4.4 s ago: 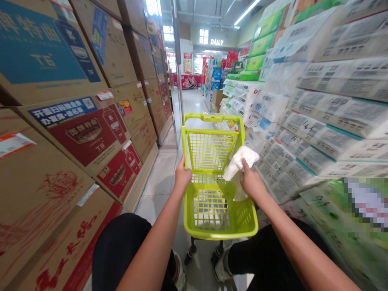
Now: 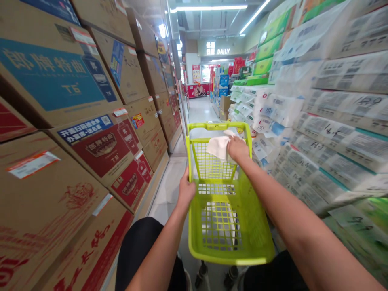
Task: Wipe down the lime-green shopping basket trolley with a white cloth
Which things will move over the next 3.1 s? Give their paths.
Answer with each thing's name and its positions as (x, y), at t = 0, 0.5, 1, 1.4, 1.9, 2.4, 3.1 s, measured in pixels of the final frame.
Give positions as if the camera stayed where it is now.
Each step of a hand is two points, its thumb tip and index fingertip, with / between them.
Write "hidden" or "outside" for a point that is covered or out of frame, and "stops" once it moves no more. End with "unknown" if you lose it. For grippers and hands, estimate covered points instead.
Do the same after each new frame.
lime-green shopping basket trolley: hidden hidden hidden (210, 180) (212, 187) stops
white cloth: (220, 146) (213, 231) (237, 210) (230, 214) (239, 221) (228, 217) (243, 236)
right hand: (228, 142)/(229, 138) (217, 213)/(220, 223) (255, 215)/(245, 220) (246, 210)/(240, 221) (237, 192)/(236, 203) (223, 234)/(222, 202) (255, 240)/(260, 232)

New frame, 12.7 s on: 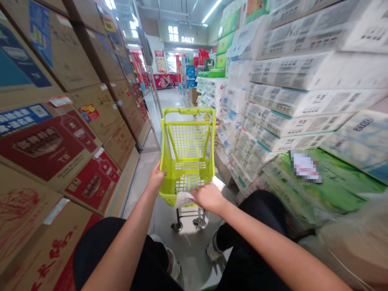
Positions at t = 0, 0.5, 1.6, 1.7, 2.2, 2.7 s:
white cloth: (198, 194) (193, 193) (194, 197) (197, 199) (200, 194) (194, 202)
right hand: (191, 199)/(196, 195) (179, 199)/(183, 195) (190, 201)/(196, 197) (184, 205)/(193, 198) (197, 201)/(201, 199) (187, 207)/(196, 200)

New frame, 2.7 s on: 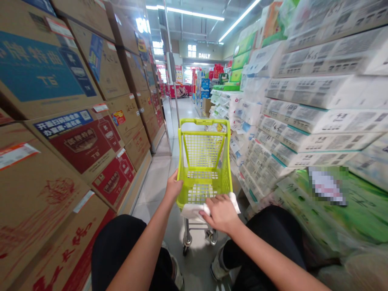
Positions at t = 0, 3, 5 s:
white cloth: (207, 209) (221, 149) (222, 152)
right hand: (200, 212)/(208, 207) (226, 151)/(229, 151) (223, 144)/(227, 145)

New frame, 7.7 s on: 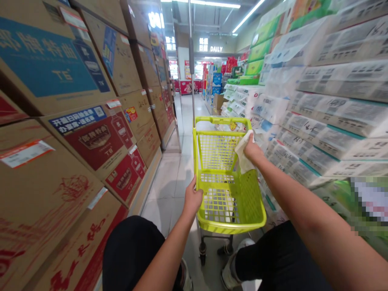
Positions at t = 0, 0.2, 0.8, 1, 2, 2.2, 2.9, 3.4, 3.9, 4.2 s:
white cloth: (244, 151) (246, 158) (247, 169) (243, 159) (250, 168) (251, 168) (246, 161) (243, 157) (252, 195) (252, 189)
right hand: (244, 145)/(255, 135) (245, 153)/(253, 142) (247, 159)/(253, 146) (243, 151)/(250, 138) (251, 160)/(257, 150) (252, 160)/(257, 150) unknown

